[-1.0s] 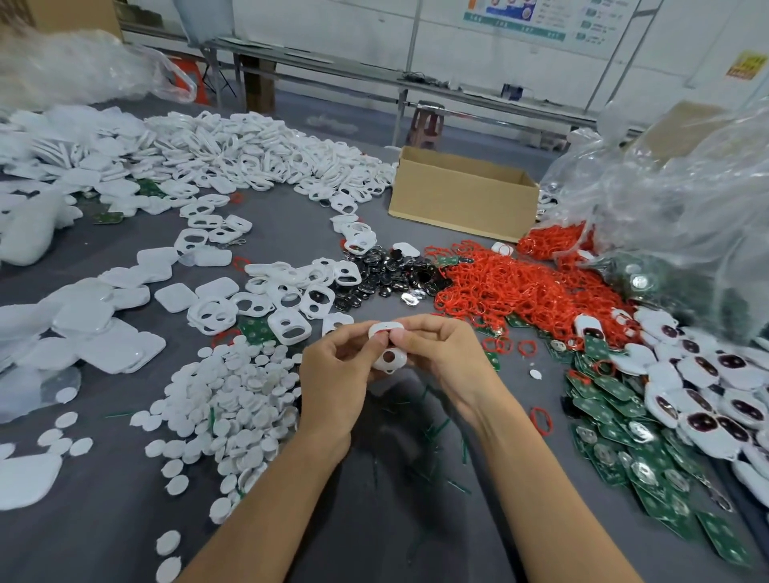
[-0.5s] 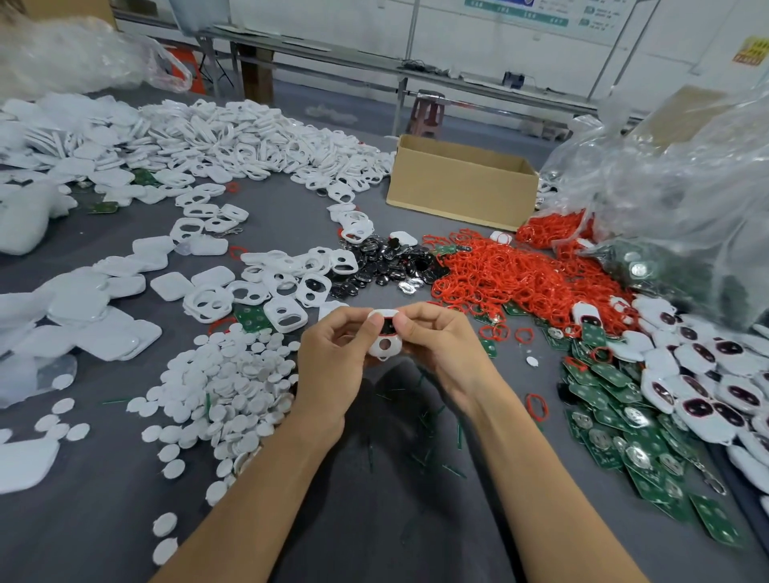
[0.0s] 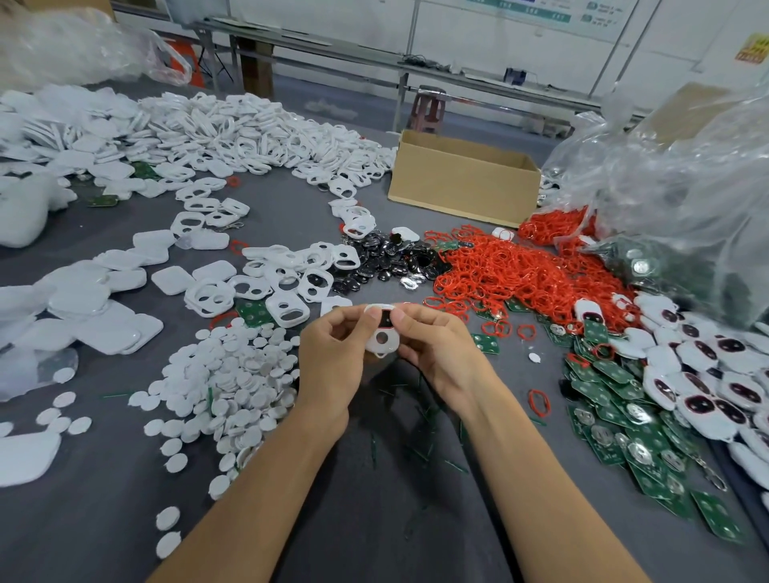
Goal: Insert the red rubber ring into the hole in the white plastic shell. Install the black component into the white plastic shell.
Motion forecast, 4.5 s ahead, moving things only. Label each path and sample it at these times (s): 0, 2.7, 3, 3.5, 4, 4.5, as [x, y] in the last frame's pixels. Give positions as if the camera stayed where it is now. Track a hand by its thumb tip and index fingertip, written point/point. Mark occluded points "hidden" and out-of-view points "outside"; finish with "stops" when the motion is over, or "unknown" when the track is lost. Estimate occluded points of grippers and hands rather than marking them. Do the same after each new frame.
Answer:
white plastic shell: [382, 332] [413, 327] [395, 332] [393, 334] [396, 336] [410, 350]
black oval component: [386, 319] hidden [387, 333] [386, 335] [389, 337] [400, 350]
small white round button: hidden hidden [403, 320] [402, 333] [405, 337] [419, 350]
left hand: [376, 310]/[380, 311] [378, 338]/[379, 326] [382, 332]/[389, 332] [385, 333]/[391, 332] [388, 329]/[394, 331] [397, 339]/[403, 342]
right hand: [388, 315]/[379, 309] [287, 328]/[281, 328] [405, 322]/[403, 314] [397, 337]/[397, 327] [400, 341]/[403, 332] [414, 356]/[424, 327]

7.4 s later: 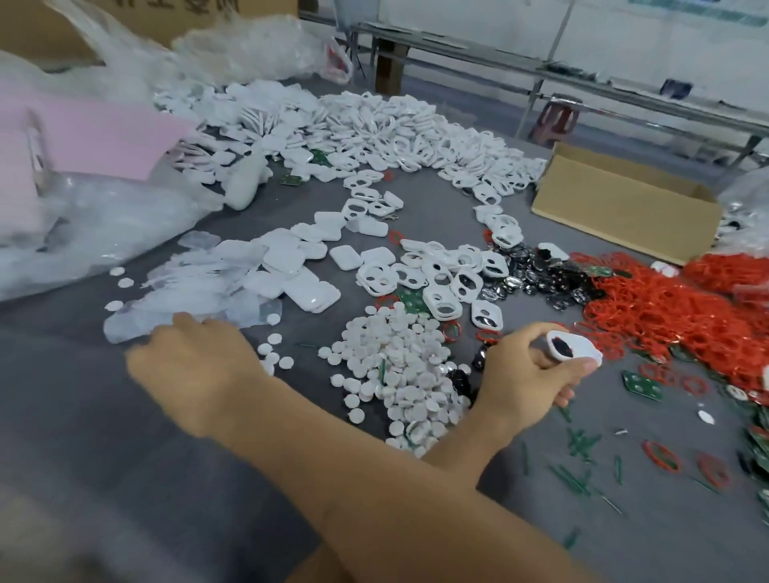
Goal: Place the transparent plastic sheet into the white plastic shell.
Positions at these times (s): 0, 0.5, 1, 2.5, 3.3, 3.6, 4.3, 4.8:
white plastic shell: [574, 349] [571, 349] [565, 347] [561, 339] [583, 354] [585, 355] [580, 351] [571, 349]
transparent plastic sheet: hidden hidden [548, 275] [596, 327] [584, 349] [586, 350] [581, 349] [571, 346]
left hand: [584, 356]/[561, 335] [579, 353]/[558, 336] [575, 353]/[567, 340] [581, 354]/[570, 331] [600, 374]/[596, 346] [601, 376]/[599, 343] [598, 371]/[595, 348] [596, 366]/[591, 342]

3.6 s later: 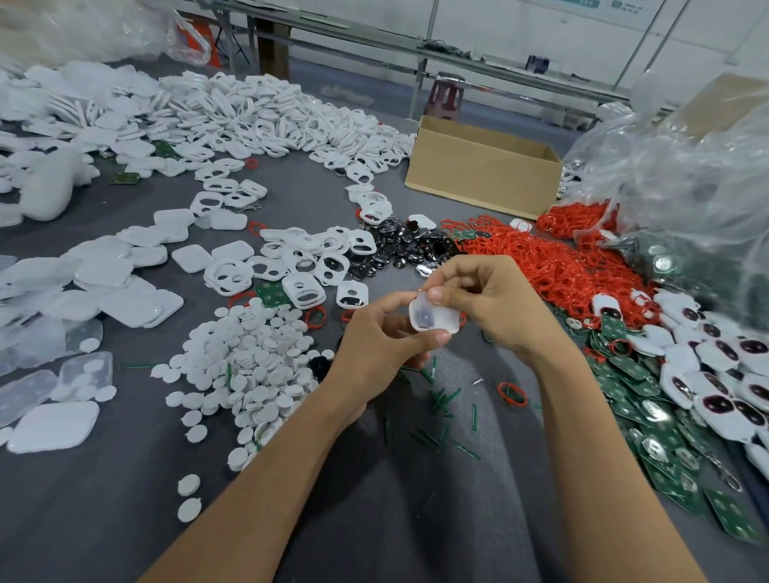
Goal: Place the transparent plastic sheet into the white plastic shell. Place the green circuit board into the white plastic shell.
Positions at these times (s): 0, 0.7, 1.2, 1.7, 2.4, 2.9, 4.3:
white plastic shell: [433, 319] [429, 316] [422, 315] [420, 308] [417, 310] [416, 309] [426, 311]
transparent plastic sheet: [434, 314] [430, 313] [422, 312] [419, 307] [415, 310] [415, 309] [424, 311]
left hand: [448, 335]/[443, 305] [444, 331]/[441, 310] [442, 327]/[438, 305] [435, 324]/[429, 296] [437, 327]/[432, 297] stops
right hand: [426, 293]/[425, 292] [424, 298]/[416, 295] [430, 305]/[414, 302] [439, 300]/[432, 298] [431, 304]/[431, 309] [433, 305]/[430, 305] [618, 373]/[629, 363]

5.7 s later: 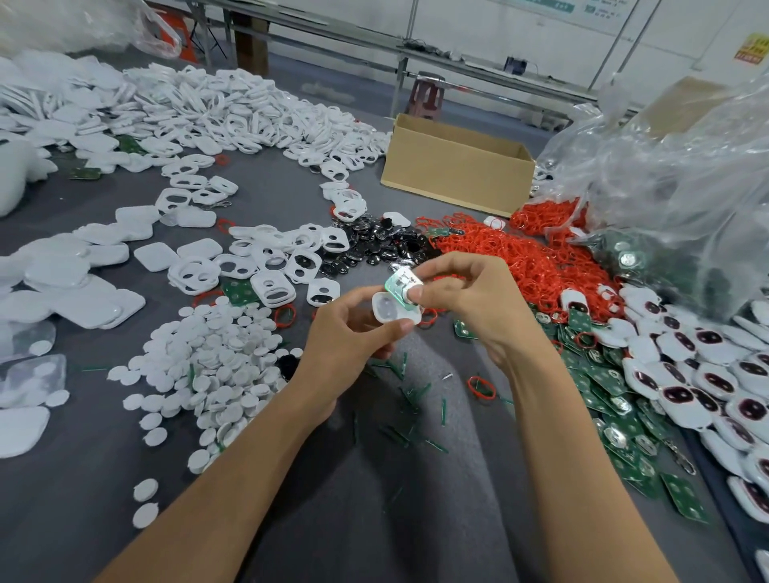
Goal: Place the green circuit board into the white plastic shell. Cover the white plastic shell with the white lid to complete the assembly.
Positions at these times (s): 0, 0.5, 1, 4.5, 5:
green circuit board: [404, 287] [396, 307] [390, 308] [383, 304] [381, 303]
white plastic lid: hidden hidden hidden [360, 254] [386, 285]
left hand: [411, 323]/[403, 294] [413, 327]/[406, 293] [411, 326]/[405, 294] [392, 316]/[394, 304] [394, 320]/[392, 294]
right hand: [407, 296]/[412, 275] [401, 298]/[395, 290] [398, 309]/[401, 299] [374, 255]/[354, 237] [390, 285]/[389, 281]

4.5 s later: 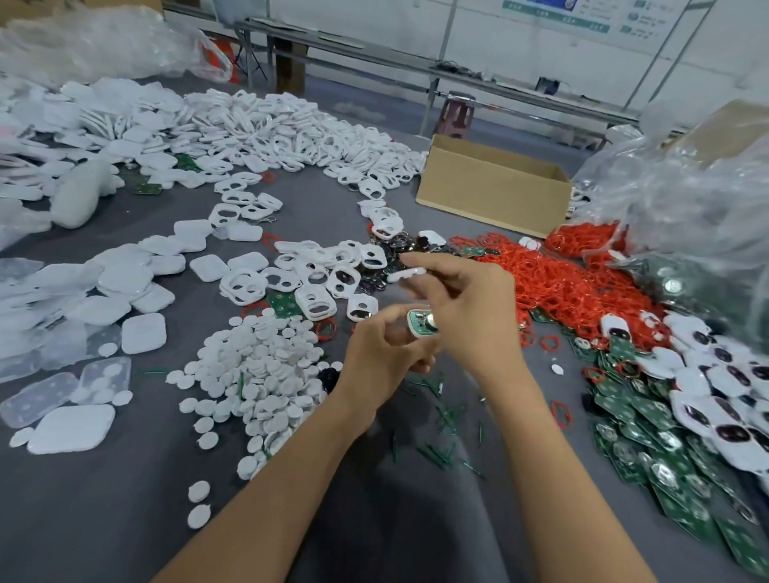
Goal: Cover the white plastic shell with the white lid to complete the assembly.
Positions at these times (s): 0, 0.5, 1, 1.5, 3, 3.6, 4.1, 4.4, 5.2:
white plastic shell: [423, 323] [422, 322] [422, 324] [427, 328] [422, 330] [416, 314] [414, 318] [414, 322] [518, 356]
black oval component: hidden hidden hidden hidden hidden hidden [410, 311] [413, 314] [512, 347]
white plastic lid: [406, 274] [428, 304] [431, 313] [429, 324] [422, 327] [416, 312] hidden hidden hidden
left hand: [431, 335]/[433, 323] [435, 339]/[433, 313] [442, 337]/[433, 312] [440, 346]/[435, 317] [412, 321]/[421, 317] [400, 311]/[413, 316] [399, 321]/[403, 294] [397, 318]/[404, 298] [407, 319]/[405, 303]
right hand: [420, 275]/[401, 258] [432, 304]/[432, 300] [429, 321]/[422, 310] [429, 332]/[419, 310] [430, 312]/[428, 318] [421, 310]/[422, 315] [429, 326]/[422, 307] [421, 339]/[405, 324] [530, 366]/[521, 335]

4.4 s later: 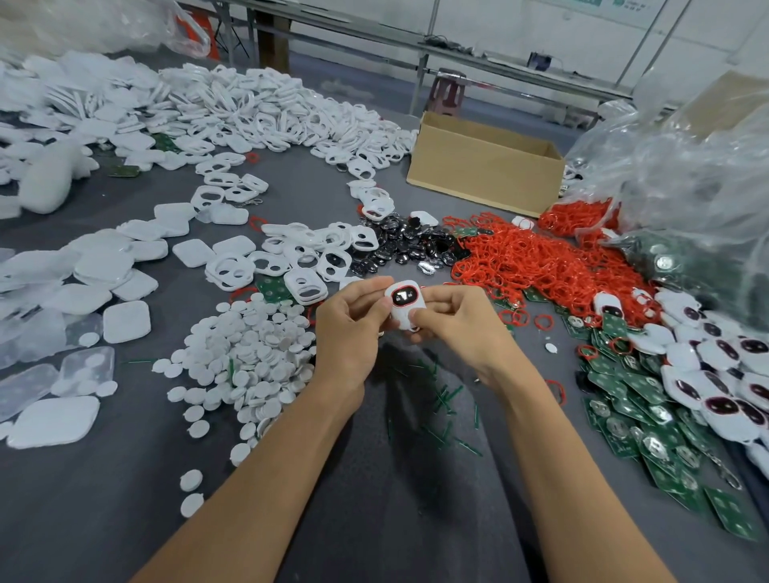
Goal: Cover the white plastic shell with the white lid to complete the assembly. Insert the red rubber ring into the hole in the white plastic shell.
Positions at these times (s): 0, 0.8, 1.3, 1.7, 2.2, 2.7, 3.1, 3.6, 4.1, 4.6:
white plastic shell: [406, 304] [512, 336] hidden hidden hidden hidden hidden hidden hidden hidden
black oval component: [405, 296] [506, 327] hidden hidden hidden hidden hidden hidden hidden hidden
white plastic shell: [351, 284] [351, 284] [351, 284] [351, 284] [351, 284] [375, 289] [414, 322] [416, 326] [414, 322] [415, 309]
red rubber ring: hidden hidden hidden hidden hidden hidden hidden [459, 317] [453, 319] [433, 307]
left hand: [389, 300]/[395, 279] [399, 301]/[397, 284] [403, 304]/[408, 294] [421, 313]/[432, 297] [366, 303]/[366, 303] [369, 319]/[385, 303] [415, 311]/[420, 293] [418, 317]/[418, 314] [410, 323]/[412, 293] [427, 311]/[434, 303]
right hand: [414, 321]/[397, 306] [524, 345]/[515, 315] outside [519, 345]/[506, 321] [428, 337]/[414, 318] [434, 336]/[417, 309] [426, 315]/[418, 303] [483, 310]/[463, 287] [457, 319]/[460, 314] [433, 310]/[432, 302]

